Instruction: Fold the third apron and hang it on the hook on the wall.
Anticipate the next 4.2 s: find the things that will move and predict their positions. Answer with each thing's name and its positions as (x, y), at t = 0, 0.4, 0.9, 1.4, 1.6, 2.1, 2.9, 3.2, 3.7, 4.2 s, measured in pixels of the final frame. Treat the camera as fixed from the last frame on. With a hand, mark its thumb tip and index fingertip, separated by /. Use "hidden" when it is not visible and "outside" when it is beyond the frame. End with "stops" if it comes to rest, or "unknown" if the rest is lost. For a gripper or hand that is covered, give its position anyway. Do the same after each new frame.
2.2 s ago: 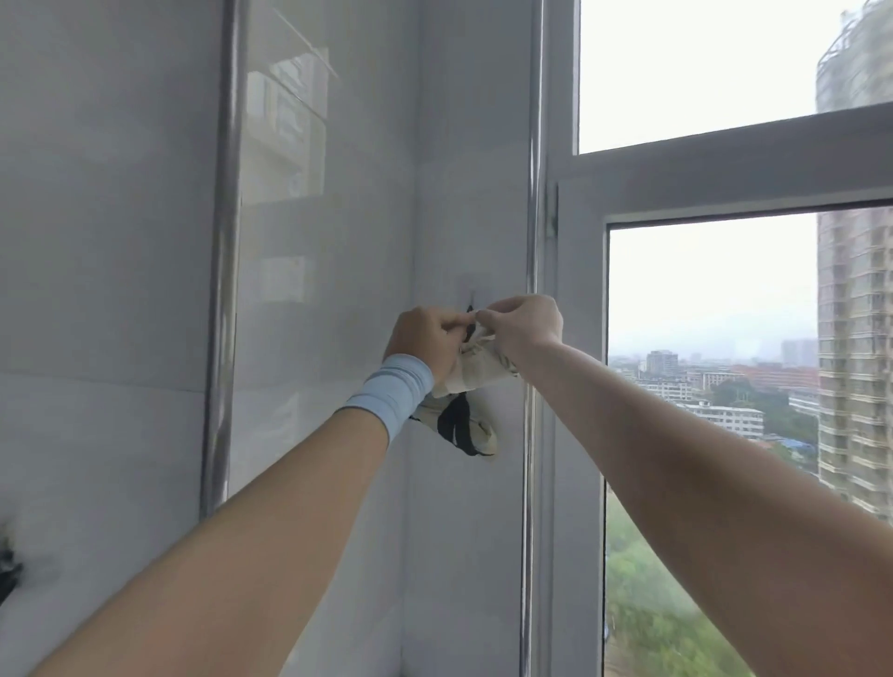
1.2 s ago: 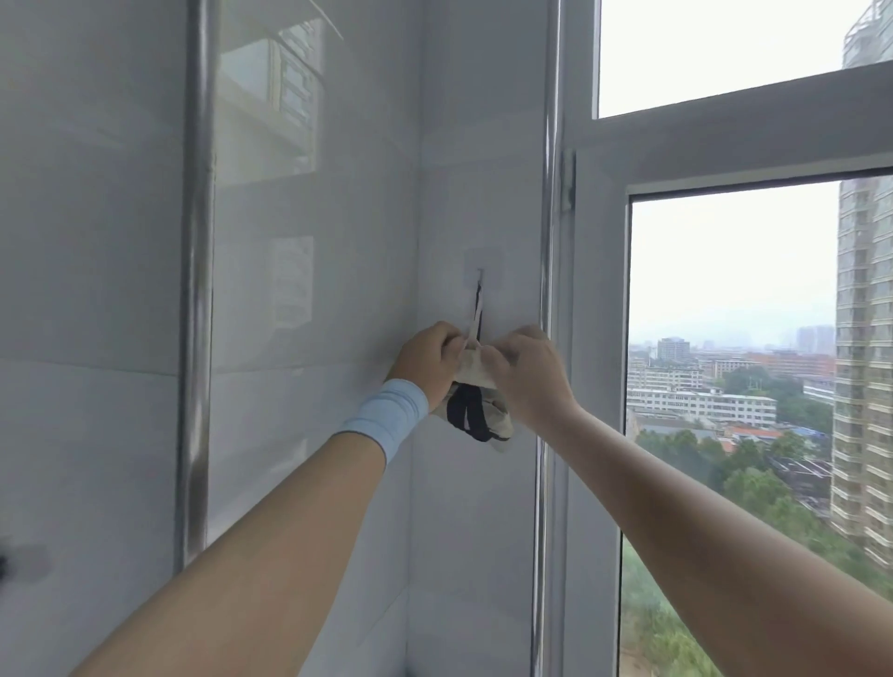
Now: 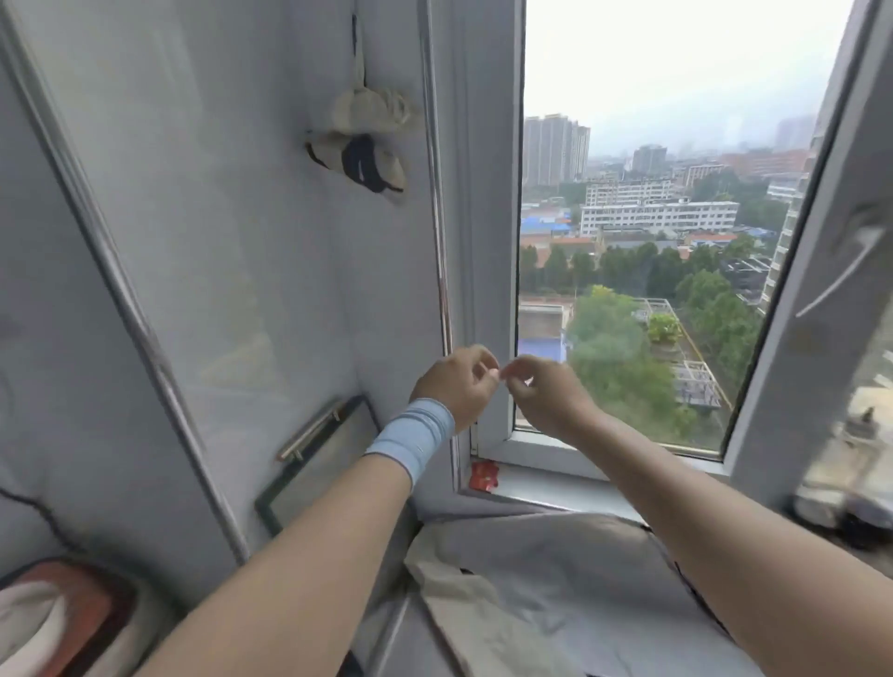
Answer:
beige apron with black straps: (572, 600) (572, 600) outside outside outside outside outside outside outside outside
left hand: (495, 369)/(497, 372) (539, 602)/(544, 597) outside/(571, 675) outside outside (440, 647)/(443, 644) (525, 610)/(553, 581) (529, 647)/(536, 653) (520, 628)/(533, 601) (498, 520)/(504, 516)
right hand: (513, 375)/(498, 376) (579, 628)/(562, 623) outside outside outside outside/(561, 661) (612, 676)/(588, 651) (582, 646)/(579, 651) outside (620, 591)/(620, 592)

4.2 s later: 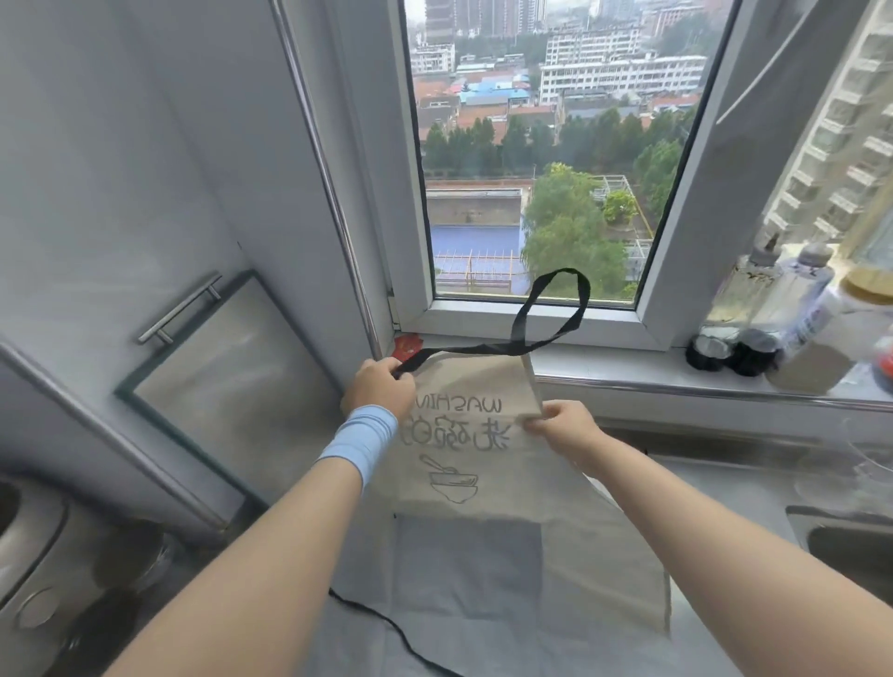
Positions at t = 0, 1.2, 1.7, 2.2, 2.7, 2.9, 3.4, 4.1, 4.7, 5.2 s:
beige apron with black straps: (481, 537) (510, 585) (547, 589) (527, 621) (515, 640) (511, 642) outside (624, 642) (570, 632) (552, 599)
left hand: (398, 375)/(407, 371) (460, 548)/(470, 497) (437, 532)/(445, 510) (344, 662)/(318, 620) outside outside/(353, 665) (525, 665)/(515, 576) outside/(531, 641) (473, 550)/(479, 551) (492, 482)/(490, 470)
right hand: (520, 425)/(521, 426) (519, 508)/(535, 469) (492, 590)/(493, 585) outside outside/(466, 670) outside (514, 590)/(504, 615) (622, 674)/(595, 602) (547, 539)/(532, 542) (525, 537)/(512, 510)

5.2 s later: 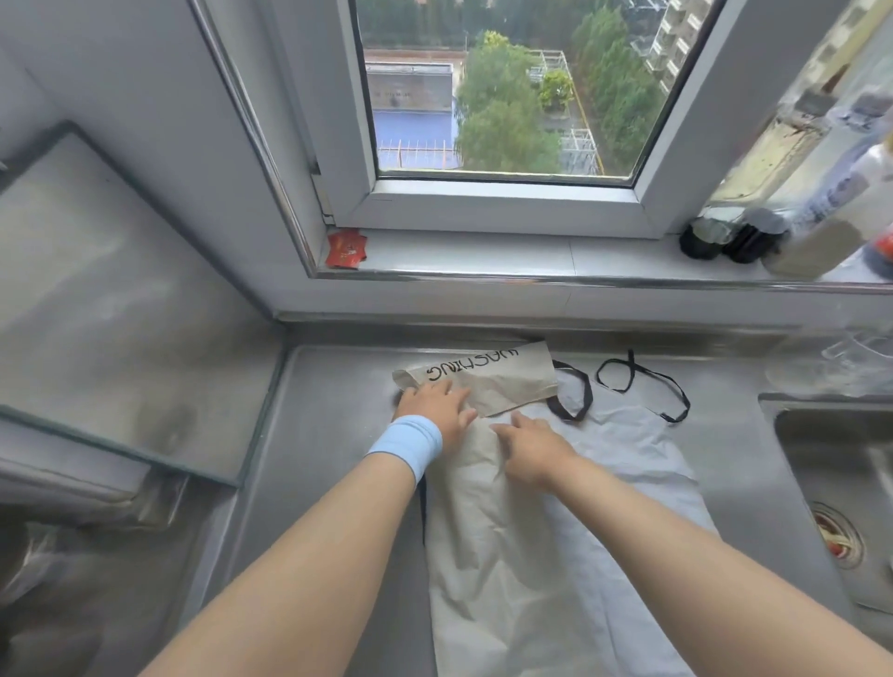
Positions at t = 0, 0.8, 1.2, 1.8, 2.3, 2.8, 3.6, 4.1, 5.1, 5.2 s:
beige apron with black straps: (544, 523) (531, 528) (533, 502) (514, 491) (516, 487) (519, 499) (546, 553) (560, 571) (537, 540) (535, 525)
left hand: (469, 407)/(463, 391) (406, 414)/(429, 395) (401, 331)/(404, 352) (348, 408)/(356, 381) (390, 365)/(368, 377) (419, 425)/(419, 415) (549, 590)/(526, 493) outside/(543, 586) (479, 585)/(451, 519) (478, 564)/(451, 501)
right hand: (509, 461)/(490, 432) (485, 402)/(482, 406) (457, 288)/(453, 276) (415, 412)/(420, 419) (433, 494)/(415, 477) (436, 471)/(435, 430) (616, 590)/(612, 499) (665, 617)/(698, 565) (533, 582)/(533, 512) (529, 561)/(527, 492)

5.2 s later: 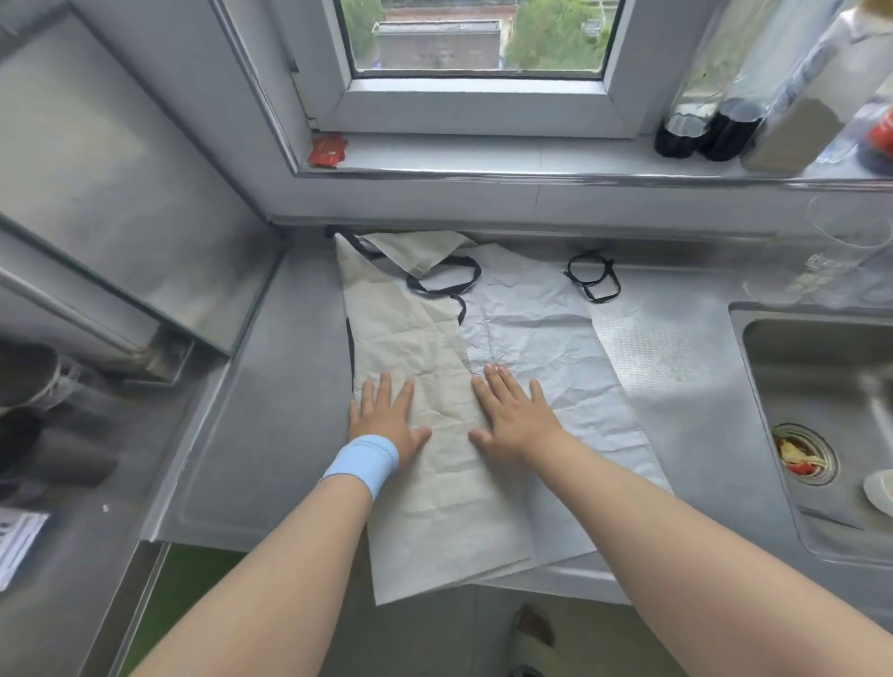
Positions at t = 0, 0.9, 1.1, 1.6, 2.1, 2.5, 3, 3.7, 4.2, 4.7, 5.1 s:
beige apron with black straps: (481, 398) (474, 387) (477, 389) (415, 426) (405, 434) (416, 421) (412, 388) (392, 367) (403, 370) (405, 378) (408, 378)
left hand: (426, 425)/(409, 374) (541, 496)/(524, 431) (536, 484)/(524, 421) (443, 396)/(441, 418) (361, 493)/(348, 498) (419, 351)/(431, 342) (444, 327)/(448, 291) (308, 261)/(312, 259) (354, 320)/(367, 319) (370, 333)/(356, 323) (329, 331)/(351, 319)
right hand: (471, 425)/(478, 371) (596, 462)/(622, 415) (584, 447)/(610, 441) (417, 493)/(423, 481) (438, 490)/(431, 468) (476, 345)/(462, 328) (451, 326)/(448, 328) (411, 293)/(397, 294) (395, 285)/(392, 292) (421, 306)/(403, 291) (401, 320)/(377, 302)

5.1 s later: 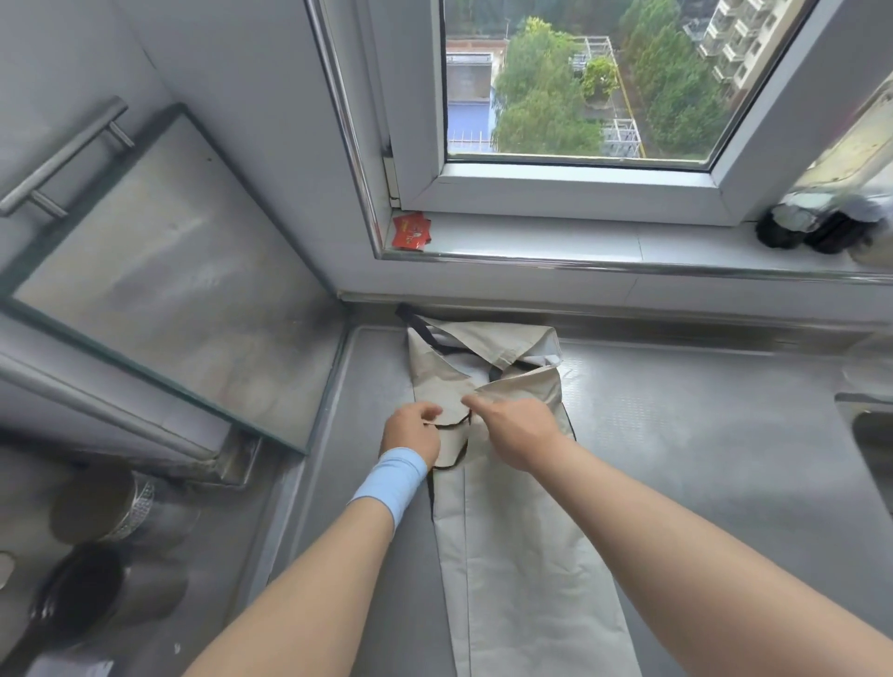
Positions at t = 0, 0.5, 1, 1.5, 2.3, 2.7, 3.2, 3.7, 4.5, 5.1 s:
beige apron with black straps: (513, 489) (524, 502) (530, 511) (524, 533) (524, 546) (508, 506) (510, 472) (510, 465) (503, 464) (496, 464)
left hand: (421, 432)/(441, 415) (453, 454)/(455, 455) (499, 520)/(521, 495) (470, 470)/(486, 444) (474, 511)/(480, 506) (467, 387)/(485, 381) (540, 300)/(546, 293) (523, 278)/(534, 282) (447, 349)/(463, 344) (428, 358)/(441, 357)
right hand: (502, 422)/(472, 399) (501, 414)/(495, 405) (524, 402)/(517, 401) (516, 461)/(484, 428) (569, 437)/(558, 446) (549, 390)/(533, 383) (554, 307)/(543, 313) (545, 388)/(551, 406) (552, 346)/(543, 332) (494, 350)/(483, 353)

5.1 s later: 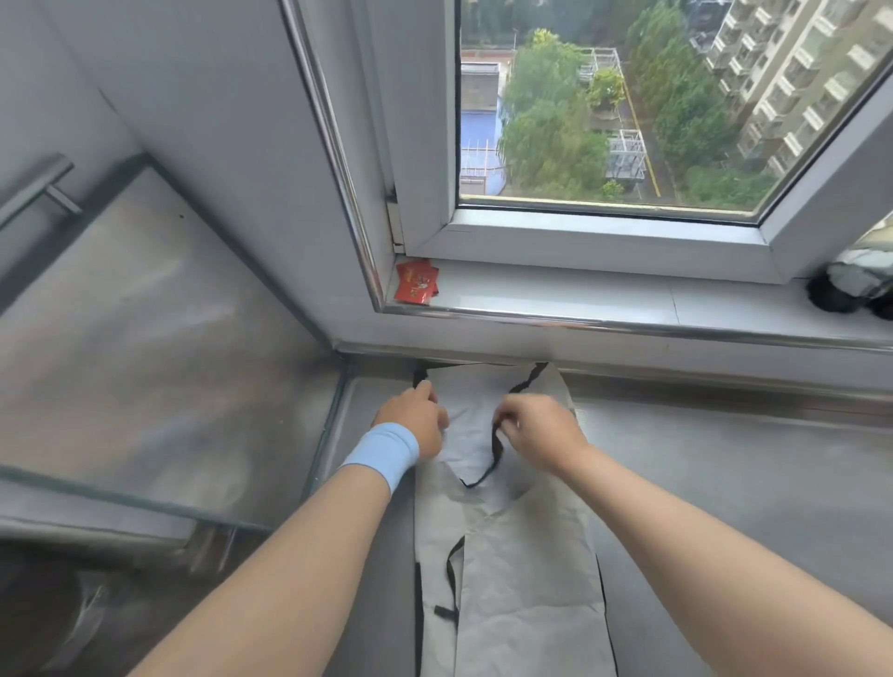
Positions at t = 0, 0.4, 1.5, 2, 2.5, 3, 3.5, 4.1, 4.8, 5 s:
beige apron with black straps: (509, 558) (510, 544) (499, 544) (510, 579) (522, 638) (514, 665) outside outside (513, 563) (509, 552)
left hand: (433, 425)/(448, 422) (417, 364)/(429, 349) (415, 412)/(420, 410) (433, 505)/(431, 459) outside outside outside outside (458, 586)/(468, 540) (497, 657)/(496, 568)
right hand: (509, 419)/(495, 420) (535, 266)/(554, 246) (479, 430)/(462, 426) (528, 555)/(511, 521) outside outside outside outside (580, 619)/(539, 539) (597, 613)/(541, 545)

